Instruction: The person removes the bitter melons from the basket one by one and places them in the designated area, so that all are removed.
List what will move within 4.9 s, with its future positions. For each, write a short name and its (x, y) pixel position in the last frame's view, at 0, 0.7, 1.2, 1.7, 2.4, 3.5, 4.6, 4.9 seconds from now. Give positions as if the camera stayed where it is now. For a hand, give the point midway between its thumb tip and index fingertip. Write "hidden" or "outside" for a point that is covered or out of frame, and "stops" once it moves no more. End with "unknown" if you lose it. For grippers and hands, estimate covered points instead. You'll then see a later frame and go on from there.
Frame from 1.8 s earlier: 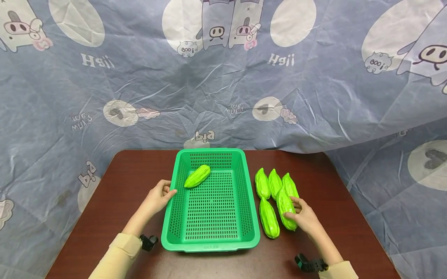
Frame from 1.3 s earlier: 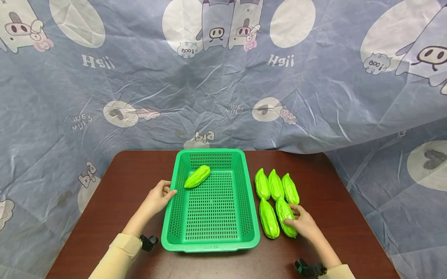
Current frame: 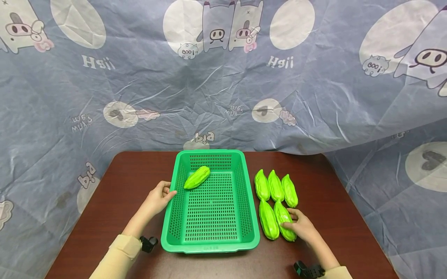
right hand: (289, 216) (291, 212) (295, 204) (291, 187) (273, 170) (233, 161) (212, 166) (210, 168)

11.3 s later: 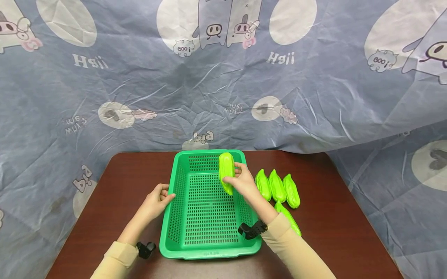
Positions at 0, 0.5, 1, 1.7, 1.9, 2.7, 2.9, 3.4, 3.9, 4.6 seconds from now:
green bitter melon: (226, 172) (239, 171) (254, 171) (282, 177) (289, 179) (305, 201) (306, 207) (306, 217) (305, 223) (303, 227)
right hand: (233, 171) (246, 170) (262, 169) (290, 174) (297, 178) (313, 199) (314, 205) (314, 214) (313, 220) (310, 224)

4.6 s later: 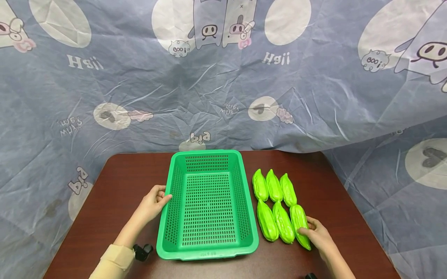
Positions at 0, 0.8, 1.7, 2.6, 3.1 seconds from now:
left hand: (173, 192) (173, 192) (174, 192) (172, 191) (165, 185)
right hand: (307, 223) (307, 224) (309, 209) (292, 186) (281, 180)

